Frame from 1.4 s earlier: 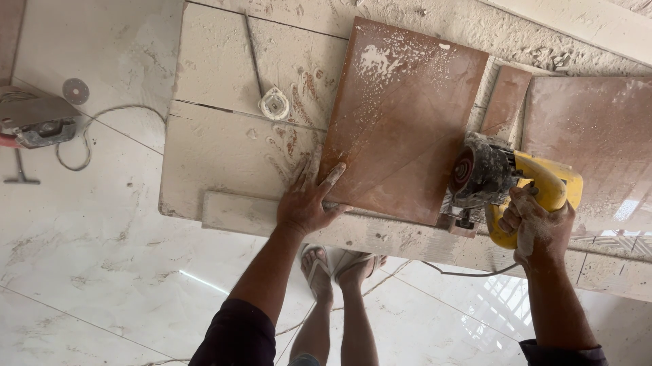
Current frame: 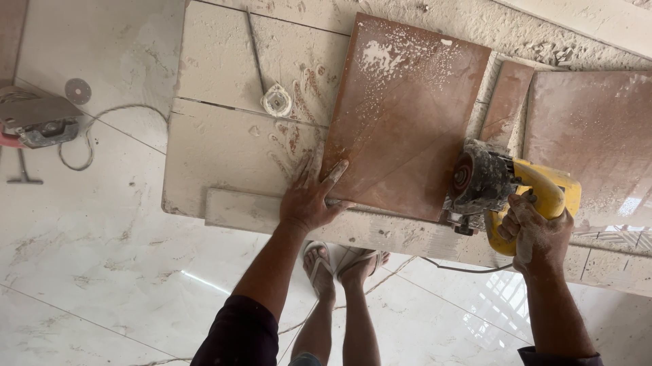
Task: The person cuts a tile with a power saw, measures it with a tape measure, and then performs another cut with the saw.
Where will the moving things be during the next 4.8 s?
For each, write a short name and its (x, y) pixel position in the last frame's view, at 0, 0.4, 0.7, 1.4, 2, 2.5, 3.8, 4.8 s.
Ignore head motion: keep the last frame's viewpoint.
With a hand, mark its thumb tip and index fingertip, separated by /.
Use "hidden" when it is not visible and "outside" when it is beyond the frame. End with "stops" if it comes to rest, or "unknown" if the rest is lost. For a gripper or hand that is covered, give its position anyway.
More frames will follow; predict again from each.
yellow handheld power saw: (511, 190) (509, 195) (508, 196) (505, 200) (502, 204) (501, 206) (497, 211) (492, 215)
right hand: (513, 198)/(519, 199) (511, 202)/(518, 203) (511, 204)/(517, 206) (508, 210)/(515, 210) (506, 215)/(512, 215) (506, 219)/(511, 218) (503, 226)/(505, 225) (499, 230)/(503, 230)

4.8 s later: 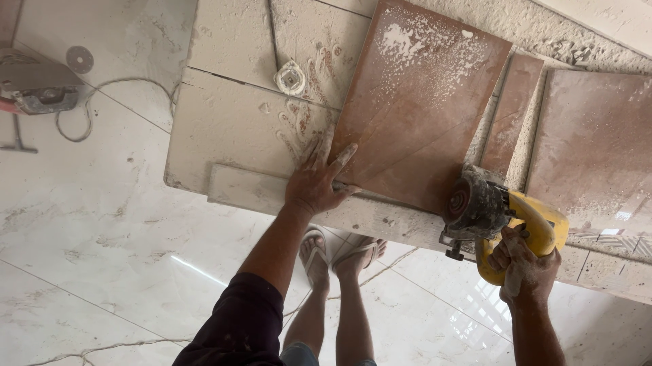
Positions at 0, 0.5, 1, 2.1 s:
yellow handheld power saw: (501, 217) (500, 218) (497, 224) (651, 214)
left hand: (358, 191)/(353, 145) (357, 190)/(353, 144) (357, 190)/(351, 144) (368, 184)/(366, 135)
right hand: (507, 232)/(511, 232) (504, 234)/(508, 232) (503, 240)/(508, 240) outside

